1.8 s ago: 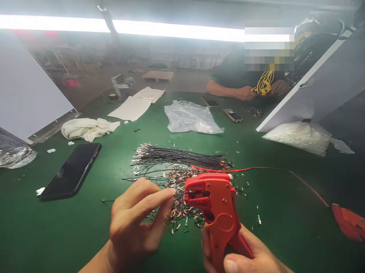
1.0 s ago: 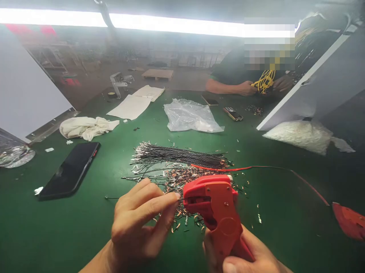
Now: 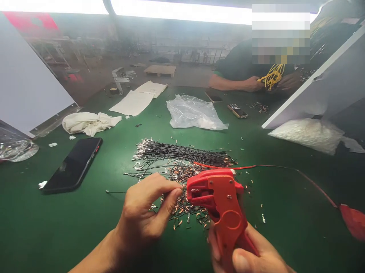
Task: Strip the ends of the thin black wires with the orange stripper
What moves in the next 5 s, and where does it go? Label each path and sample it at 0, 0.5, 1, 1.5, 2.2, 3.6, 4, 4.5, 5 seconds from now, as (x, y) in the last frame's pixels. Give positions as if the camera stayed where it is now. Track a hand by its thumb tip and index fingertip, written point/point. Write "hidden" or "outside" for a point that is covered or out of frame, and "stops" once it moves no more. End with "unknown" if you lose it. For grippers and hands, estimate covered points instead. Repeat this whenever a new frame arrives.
thin black wire: (122, 193) (119, 184) (122, 182) (121, 185) (118, 182) stops
right hand: (234, 263)/(221, 264) (235, 260)/(214, 253) (232, 258)/(224, 266) (229, 244)/(225, 258) (226, 252)/(220, 262) (229, 244)/(220, 256) (229, 247)/(214, 254) (226, 246)/(221, 261) (226, 246)/(227, 269)

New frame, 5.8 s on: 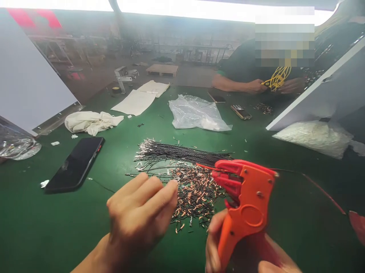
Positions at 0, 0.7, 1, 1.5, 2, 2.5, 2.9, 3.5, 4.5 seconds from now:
orange and red wire stripper: (250, 206) (254, 188) (245, 188) (282, 175) (252, 185) (241, 199) (225, 204) (225, 210) (229, 221)
thin black wire: (111, 190) (134, 211) (141, 211) (146, 223) (143, 223) (140, 201) (125, 199) (114, 193) (119, 183)
left hand: (170, 187)/(177, 187) (192, 228)/(201, 217) (199, 235)/(207, 220) (201, 234)/(208, 233) (201, 226)/(207, 220) (185, 204)/(193, 203) (174, 194)/(181, 191) (167, 186)/(180, 186) (165, 186)/(181, 193)
right hand: (253, 269)/(210, 223) (232, 221)/(218, 210) (228, 217)/(216, 212) (250, 201)/(243, 202) (231, 212)/(221, 206) (243, 224)/(253, 173) (233, 239)/(219, 217) (227, 264)/(208, 232) outside/(222, 262)

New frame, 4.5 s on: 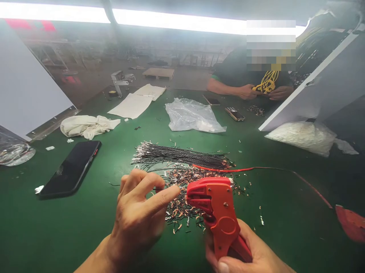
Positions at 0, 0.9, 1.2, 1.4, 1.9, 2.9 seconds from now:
orange and red wire stripper: (223, 218) hidden hidden hidden (228, 203) (230, 187)
thin black wire: (117, 185) (118, 184) (119, 184) (124, 184) (124, 185) (144, 203)
left hand: (162, 187)/(177, 193) (168, 188)/(178, 193) (170, 188)/(177, 192) (173, 188)/(178, 192) (172, 187)/(176, 190) (194, 223)/(203, 221)

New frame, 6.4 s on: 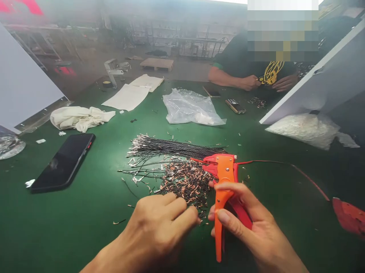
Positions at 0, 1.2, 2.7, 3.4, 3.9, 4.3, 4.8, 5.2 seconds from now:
orange and red wire stripper: (226, 186) (221, 192) (230, 200) (211, 204) (210, 199) (209, 205) (207, 204) (225, 200)
thin black wire: (135, 194) (108, 196) (116, 201) (116, 208) (121, 208) (121, 209) (124, 208) (106, 203)
left hand: (191, 213)/(193, 217) (167, 193)/(174, 190) (170, 202)/(180, 209) (178, 213)/(183, 222) (182, 214)/(191, 220) (181, 214)/(191, 217) (183, 212)/(193, 212) (171, 189)/(176, 194)
right hand: (218, 207)/(218, 193) (233, 236)/(204, 214) (237, 260)/(210, 227) (211, 267)/(197, 249) (199, 243)/(196, 229) (196, 243)/(193, 232) (198, 235)/(196, 234) (227, 249)/(207, 231)

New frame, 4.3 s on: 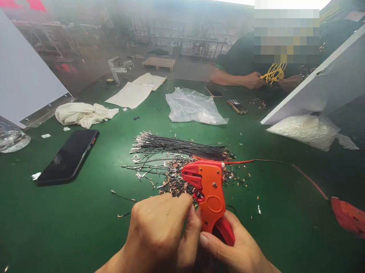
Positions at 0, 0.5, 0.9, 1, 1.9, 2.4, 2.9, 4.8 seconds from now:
orange and red wire stripper: (212, 199) (210, 197) (229, 194) (227, 203) (226, 207) (222, 211) (223, 211) hidden
thin black wire: (129, 199) (131, 199) (116, 192) (107, 192) (113, 180) (120, 177) (123, 176) (120, 167)
left hand: (186, 206)/(196, 209) (188, 204)/(197, 205) (177, 182)/(182, 186) (170, 176)/(175, 181) (171, 179)/(175, 190) (173, 182)/(179, 195) (172, 185)/(179, 200) (168, 182)/(176, 191)
right hand: (201, 233)/(197, 224) (202, 226)/(199, 227) (231, 237)/(211, 223) (230, 257)/(212, 240) (223, 266)/(212, 245) (219, 268)/(206, 234) (215, 266)/(207, 236) unknown

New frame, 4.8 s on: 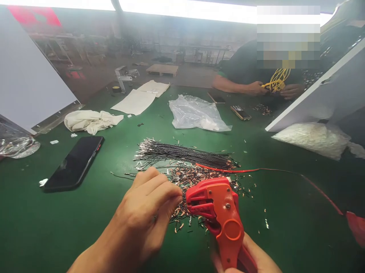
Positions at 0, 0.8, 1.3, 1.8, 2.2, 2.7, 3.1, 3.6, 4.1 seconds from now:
orange and red wire stripper: hidden hidden hidden (256, 193) (227, 207) (216, 203) (210, 200) (240, 186) (232, 188)
thin black wire: (127, 178) (131, 181) (114, 187) (148, 212) (140, 215) (151, 234) (149, 238) (142, 213) (148, 206)
left hand: (172, 195)/(181, 205) (170, 191)/(175, 201) (171, 190)/(176, 195) (199, 226)/(202, 228) (203, 234)/(205, 242) (203, 237)/(210, 240) (201, 240)/(208, 239) (192, 219)/(197, 216) (197, 225)/(203, 218)

